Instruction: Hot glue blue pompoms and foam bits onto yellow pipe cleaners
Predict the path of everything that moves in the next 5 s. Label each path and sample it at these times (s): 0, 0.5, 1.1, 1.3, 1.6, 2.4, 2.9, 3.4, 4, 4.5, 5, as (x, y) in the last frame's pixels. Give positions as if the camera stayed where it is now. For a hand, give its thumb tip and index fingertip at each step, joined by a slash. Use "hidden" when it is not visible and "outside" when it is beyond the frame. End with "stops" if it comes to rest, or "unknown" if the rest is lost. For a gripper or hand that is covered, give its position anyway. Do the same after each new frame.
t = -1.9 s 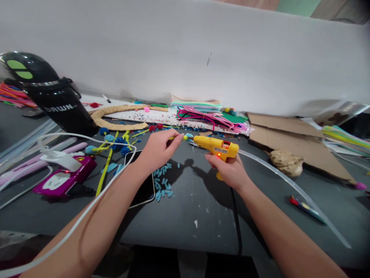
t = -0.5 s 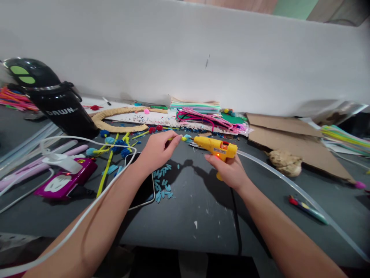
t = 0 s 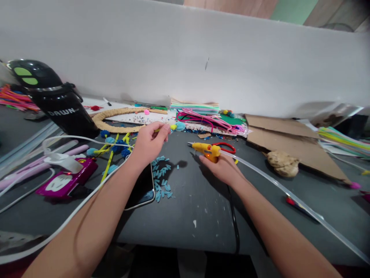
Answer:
yellow hot glue gun: (209, 150) (206, 155) (202, 153) stops
yellow pipe cleaner with light blue flower head: (174, 127) (174, 127) (172, 127) (171, 127) (171, 126) (178, 131) (181, 133) (178, 144) (178, 170) (177, 170) (177, 162)
small blue foam bit: hidden hidden hidden hidden hidden hidden (178, 171) (186, 162) (183, 168) (181, 169) (183, 164)
left hand: (170, 127)/(170, 136) (170, 126)/(169, 136) (169, 125)/(169, 135) (169, 125)/(169, 135) (169, 125)/(168, 134) (174, 130)/(172, 139) (178, 132)/(175, 141) (175, 141)/(170, 148) (180, 164)/(168, 171) (180, 163)/(168, 170) (180, 155)/(166, 163)
right hand: (201, 157)/(202, 156) (201, 169)/(216, 173) (172, 176)/(167, 176) (163, 161)/(161, 159) (163, 158)/(162, 159) (179, 176)/(175, 176) (181, 173)/(180, 173) (189, 166)/(188, 163) (189, 168)/(183, 168) (192, 171)/(182, 170) (194, 172)/(183, 166)

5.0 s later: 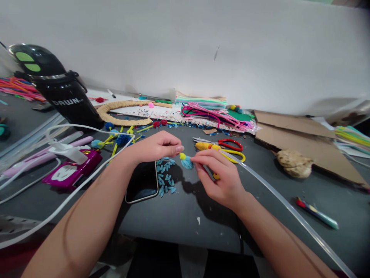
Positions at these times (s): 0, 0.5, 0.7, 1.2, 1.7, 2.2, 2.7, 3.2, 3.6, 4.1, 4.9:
yellow pipe cleaner with light blue flower head: (183, 157) (186, 154) (188, 156) (190, 159) (189, 158) (189, 159) (184, 144) (177, 128) (176, 123) (182, 122) (202, 138)
left hand: (186, 150)/(170, 158) (186, 149)/(179, 155) (188, 152)/(181, 157) (190, 153)/(184, 159) (189, 154)/(184, 159) (190, 154)/(184, 159) (184, 139)/(176, 148) (174, 124)/(171, 135) (176, 126)/(172, 132) (184, 127)/(179, 132) (202, 141)/(197, 145)
right hand: (200, 168)/(189, 162) (198, 164)/(196, 150) (199, 161)/(196, 154) (196, 164)/(194, 156) (201, 162)/(195, 156) (195, 165)/(194, 156) (195, 164)/(195, 152) (207, 194)/(211, 200) (198, 181)/(204, 191) (174, 183)/(170, 182) (200, 151)/(200, 152)

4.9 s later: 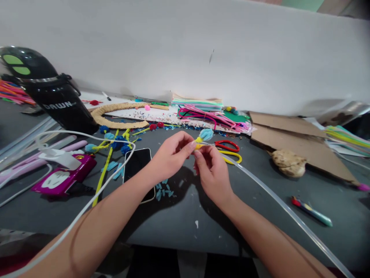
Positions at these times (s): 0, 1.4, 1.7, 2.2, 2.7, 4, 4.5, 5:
yellow pipe cleaner with light blue flower head: (199, 141) (191, 136) (186, 143) (189, 149) (188, 151) (188, 157) (188, 157) (186, 152)
left hand: (198, 143)/(194, 147) (188, 138)/(185, 143) (182, 143)/(180, 147) (184, 149)/(183, 153) (185, 149)/(181, 155) (185, 154)/(180, 161) (185, 161)/(180, 165) (184, 153)/(176, 160)

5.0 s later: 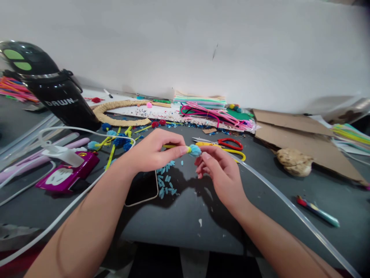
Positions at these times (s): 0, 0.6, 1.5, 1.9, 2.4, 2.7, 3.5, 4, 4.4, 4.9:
yellow hot glue gun: (210, 146) (210, 146) (210, 146) (210, 146) (225, 139) (231, 144) (226, 147) stops
yellow pipe cleaner with light blue flower head: (190, 150) (185, 141) (178, 123) (177, 123) (181, 124) (183, 128) (185, 129) stops
left hand: (187, 150)/(179, 158) (184, 142)/(175, 151) (178, 125)/(175, 136) (177, 125)/(174, 136) (179, 127)/(177, 137) (184, 131)/(180, 140) stops
right hand: (203, 153)/(199, 151) (196, 162)/(195, 172) (187, 188)/(202, 199) (212, 181)/(235, 190) (216, 148)/(215, 148) (217, 149)/(217, 153) (213, 156)/(213, 162) stops

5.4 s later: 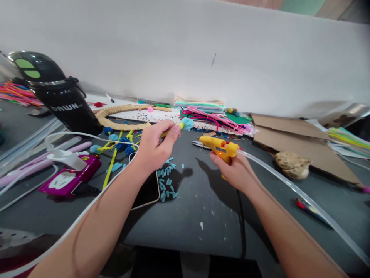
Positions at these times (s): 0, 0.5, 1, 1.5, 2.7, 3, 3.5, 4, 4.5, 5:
yellow hot glue gun: (221, 148) (210, 154) (210, 156) (206, 156) stops
right hand: (212, 156)/(211, 159) (204, 167)/(211, 167) (208, 173)/(230, 183) (196, 210)/(206, 215) (181, 186)/(183, 192) (183, 176)/(191, 192) (178, 183)/(173, 181) (173, 191)/(171, 193) (180, 179)/(173, 179) (190, 177)/(181, 175)

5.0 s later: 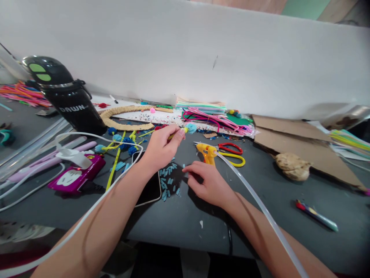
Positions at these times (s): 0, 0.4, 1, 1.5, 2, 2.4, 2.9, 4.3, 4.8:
yellow pipe cleaner with light blue flower head: (186, 130) (188, 132) (189, 132) (201, 140) (200, 140) (203, 143) (202, 141) (204, 148) (204, 148)
left hand: (185, 132)/(183, 141) (187, 134)/(185, 143) (190, 135)/(188, 144) (201, 145)/(198, 155) (201, 144)/(197, 154) (203, 148)/(198, 158) (202, 144)/(197, 156) (204, 154)/(195, 163) (204, 153)/(196, 163)
right hand: (191, 177)/(182, 175) (198, 163)/(193, 160) (197, 158)/(196, 157) (204, 147)/(206, 151) (202, 150)/(202, 151) (205, 150)/(204, 156) (206, 151)/(204, 153) (214, 146)/(214, 147) (217, 146)/(217, 146)

